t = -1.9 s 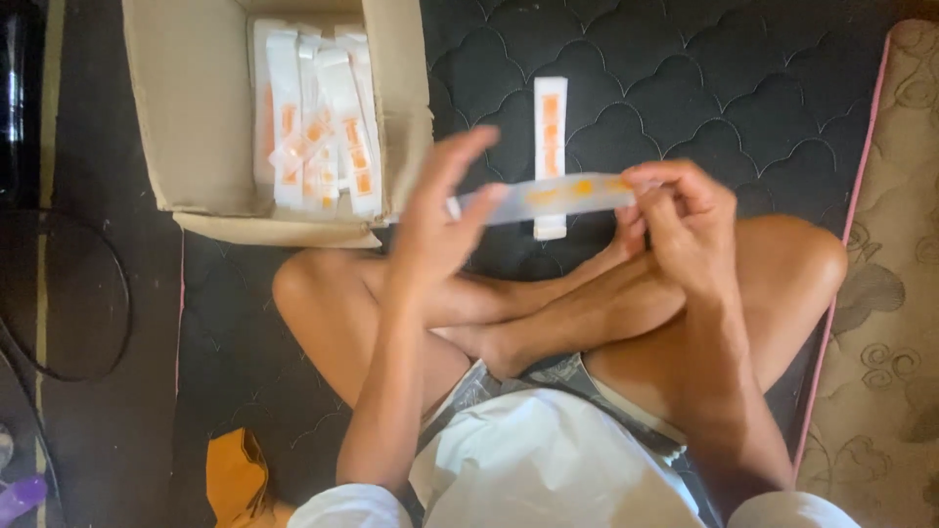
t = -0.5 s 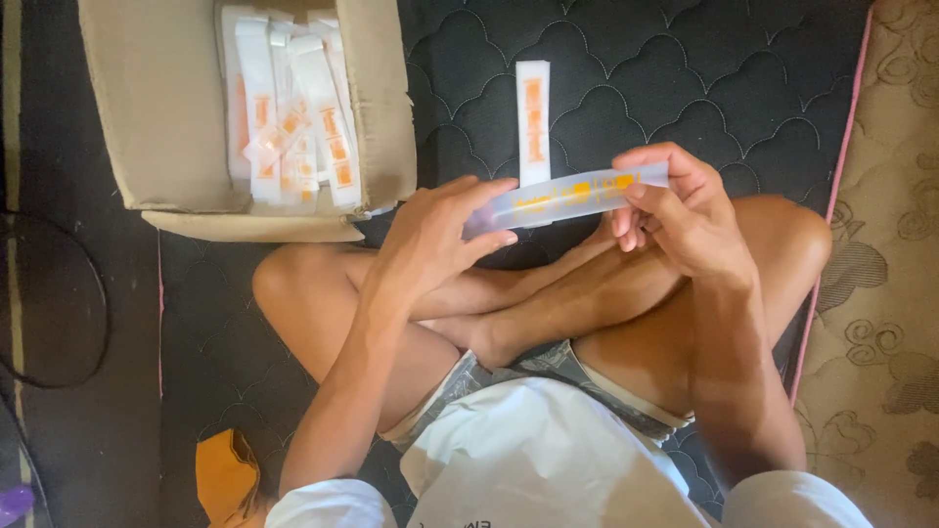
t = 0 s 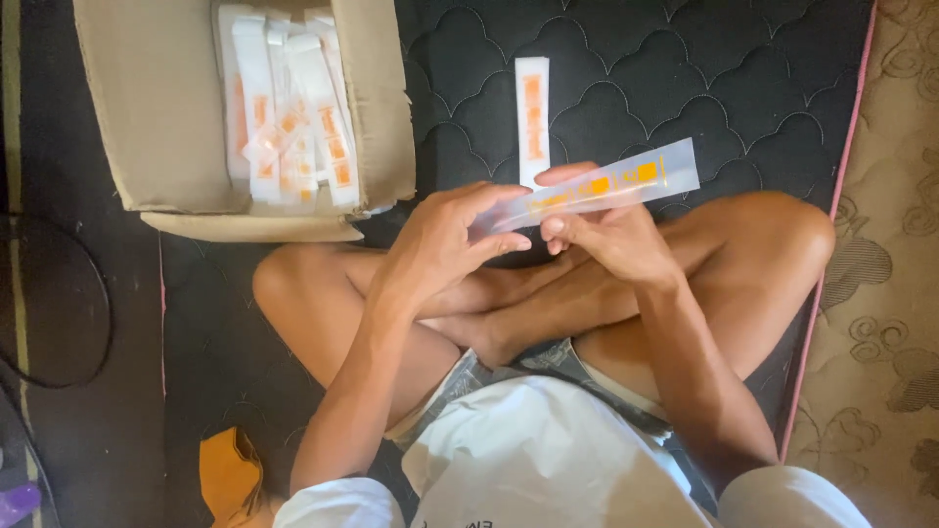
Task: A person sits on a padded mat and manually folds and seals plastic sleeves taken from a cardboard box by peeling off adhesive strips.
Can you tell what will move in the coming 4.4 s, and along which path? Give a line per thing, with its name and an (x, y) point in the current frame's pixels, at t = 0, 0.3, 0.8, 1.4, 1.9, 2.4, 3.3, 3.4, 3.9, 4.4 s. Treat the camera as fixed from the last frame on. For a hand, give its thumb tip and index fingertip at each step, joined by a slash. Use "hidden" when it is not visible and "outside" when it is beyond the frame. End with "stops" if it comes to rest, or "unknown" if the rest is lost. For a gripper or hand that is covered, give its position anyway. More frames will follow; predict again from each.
translucent plastic sleeve with orange print: (572, 192) (569, 188) (537, 199) (547, 182) (537, 199) (534, 199) (557, 163) (569, 159) (569, 152) (545, 170)
left hand: (525, 243)/(533, 192) (518, 243)/(525, 197) (522, 223)/(521, 187) (527, 215)/(535, 212) (520, 235)/(527, 230) (508, 225)/(521, 207) (526, 186)/(531, 186) (495, 200)/(499, 195) (461, 174)/(471, 171) (433, 189)/(445, 185)
right hand: (547, 227)/(540, 176) (574, 206)/(568, 174) (570, 182)/(573, 201) (527, 184)/(532, 181) (570, 136)/(571, 152) (579, 136)/(575, 152) (608, 131)/(604, 135) (651, 112)/(649, 121) (586, 182)/(583, 141) (578, 154)/(560, 133)

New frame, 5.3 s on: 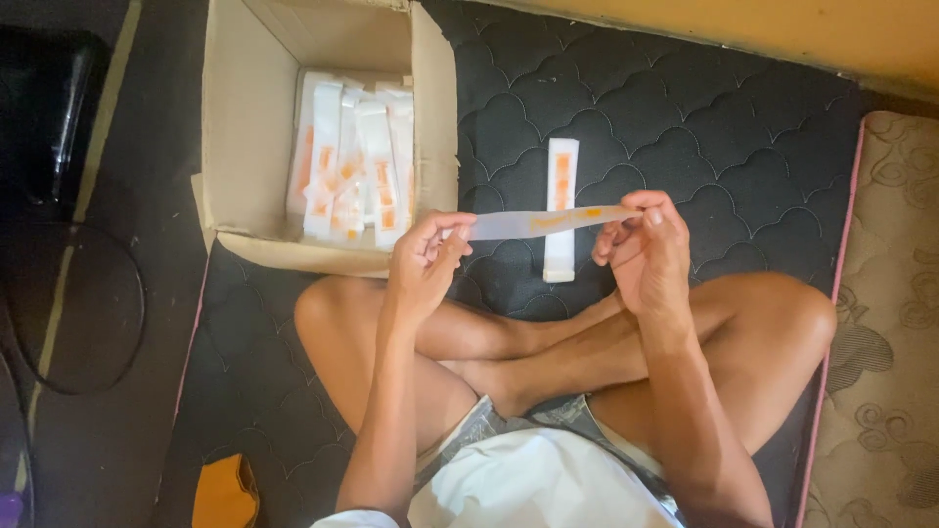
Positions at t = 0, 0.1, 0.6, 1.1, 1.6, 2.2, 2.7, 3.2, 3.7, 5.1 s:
translucent plastic sleeve with orange print: (540, 223) (541, 221) (555, 213) (557, 217) (565, 222) (560, 251) (537, 255) (543, 285) (535, 275) (540, 294)
left hand: (463, 235)/(474, 223) (462, 233)/(470, 219) (468, 219)/(451, 185) (462, 220)/(465, 215) (463, 224)/(472, 217) (511, 224)/(522, 216) (497, 226)/(510, 216) (500, 237)/(517, 226) (506, 235)/(507, 212) (516, 234)/(519, 213)
right hand: (653, 212)/(629, 203) (652, 212)/(636, 200) (641, 223)/(657, 186) (649, 221)/(662, 187) (665, 219)/(668, 189) (544, 249)/(534, 229) (529, 269)/(514, 228) (530, 248)/(522, 219) (527, 249)/(525, 240) (528, 251)/(521, 235)

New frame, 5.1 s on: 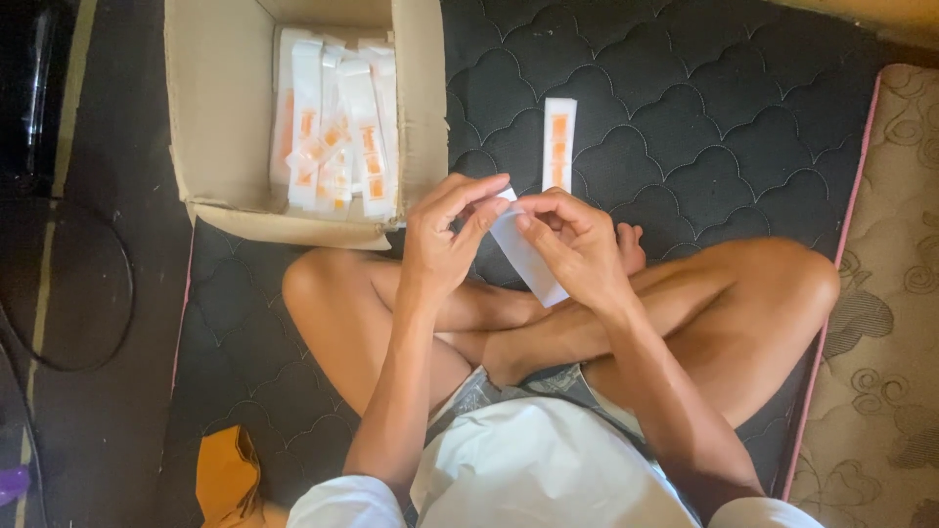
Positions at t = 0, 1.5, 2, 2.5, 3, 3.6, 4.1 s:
translucent plastic sleeve with orange print: (534, 265) (488, 237) (525, 223) (544, 217) (525, 217) (544, 211) (565, 211)
left hand: (509, 202)/(512, 179) (546, 221)/(563, 195) (483, 221)/(494, 199) (486, 216)/(507, 199) (462, 216)/(482, 198) (546, 206)/(545, 156) (524, 216)/(533, 213)
right hand: (521, 220)/(514, 203) (577, 229)/(569, 213) (619, 215)/(609, 199) (580, 223)/(575, 187) (602, 203)/(596, 184) (617, 202)/(599, 185) (669, 184)/(647, 169)

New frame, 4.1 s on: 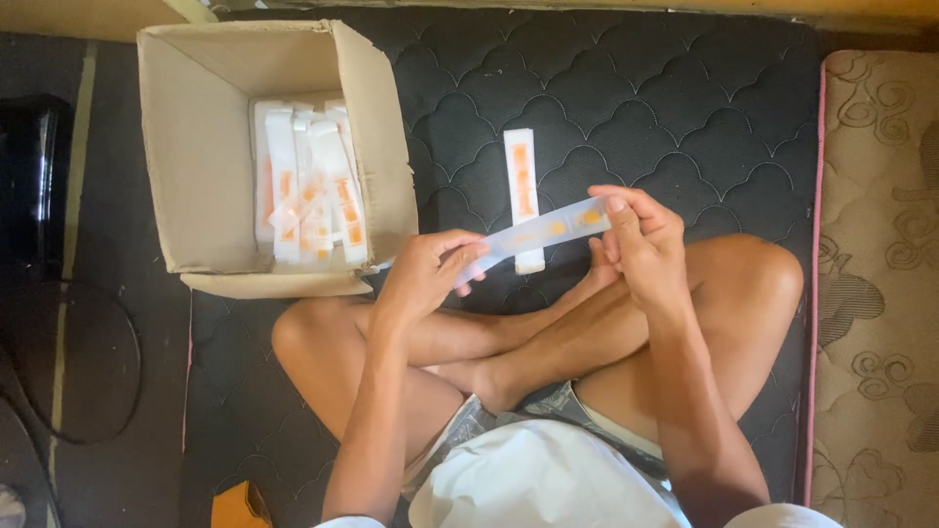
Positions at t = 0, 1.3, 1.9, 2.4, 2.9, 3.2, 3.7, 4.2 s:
translucent plastic sleeve with orange print: (521, 238) (516, 241) (502, 246) (513, 243) (501, 226) (501, 245) (507, 290) (508, 253)
left hand: (482, 247)/(492, 243) (472, 252)/(485, 248) (452, 259)/(465, 264) (460, 260)/(470, 265) (442, 233)/(435, 222) (495, 231)/(491, 222) (494, 230)/(517, 221) (524, 242)/(526, 237)
right hand: (614, 200)/(591, 188) (604, 194)/(592, 180) (534, 229)/(521, 248) (574, 209)/(564, 209) (562, 239)/(571, 227) (515, 250)/(505, 220) (518, 239)/(498, 246) (529, 221)/(508, 212)

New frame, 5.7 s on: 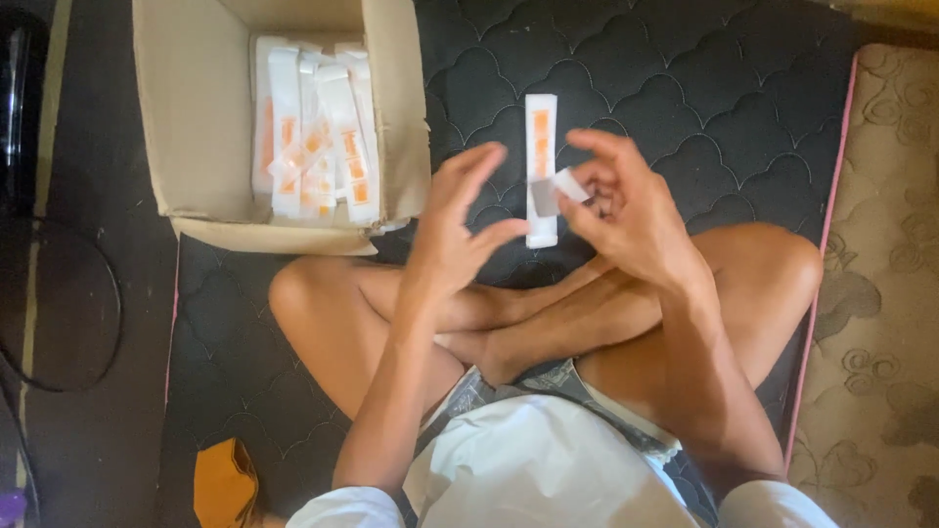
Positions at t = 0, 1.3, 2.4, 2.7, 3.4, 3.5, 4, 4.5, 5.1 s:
translucent plastic sleeve with orange print: (549, 195) (568, 194) (575, 149) (546, 169) (564, 171) (554, 167) (542, 173) hidden hidden
stack of white plastic sleeves with orange print: (541, 167) (541, 167) (541, 167) (542, 171) (545, 156) (546, 160) (547, 168) (531, 199) (482, 161)
left hand: (530, 224)/(502, 148) (509, 231)/(513, 214) (503, 176)/(498, 163) (524, 183)/(510, 171) (526, 175)/(518, 146) (529, 179)/(523, 149) (532, 180)/(519, 161) (507, 141)/(509, 142) (401, 130)/(375, 116)
right hand: (564, 212)/(575, 134) (650, 140)/(650, 133) (581, 144)/(573, 136) (554, 163)/(555, 155) (574, 163)/(573, 151) (565, 162)/(565, 151) (559, 165)/(563, 164) (518, 203)/(513, 201) (574, 158)/(535, 165)

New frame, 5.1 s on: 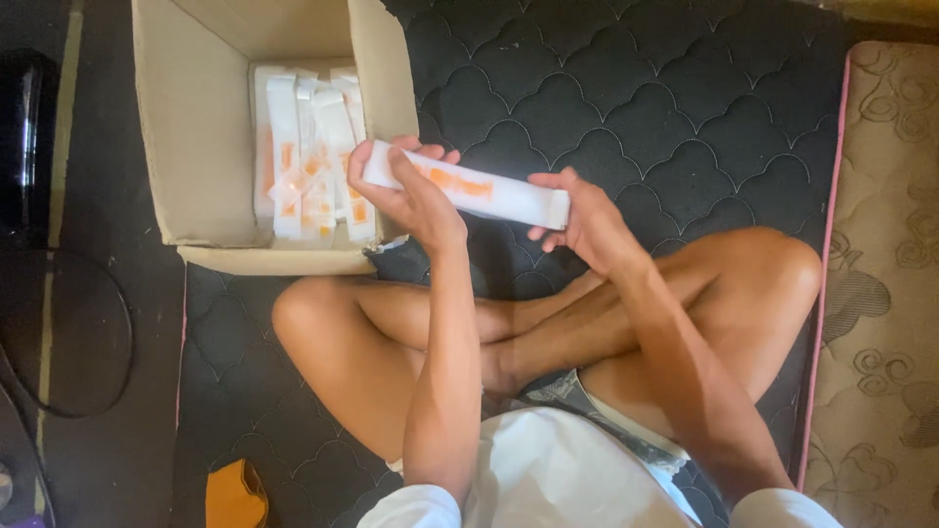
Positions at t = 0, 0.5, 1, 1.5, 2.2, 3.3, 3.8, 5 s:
stack of white plastic sleeves with orange print: (467, 186) (463, 213) (462, 189) (501, 270) (529, 209) (538, 160) stops
left hand: (392, 153)/(366, 140) (366, 172)/(368, 148) (430, 155)/(432, 145) (534, 221)/(539, 243) (530, 228)/(542, 238) (518, 185)/(504, 180) (529, 170)/(517, 164) (536, 179)/(520, 163)
right hand: (565, 172)/(528, 179) (528, 222)/(517, 220) (523, 228)/(521, 241) (528, 209)/(530, 228) (545, 199)/(542, 200) (547, 165)/(548, 148) (561, 176)/(552, 160) (552, 178)/(553, 159)

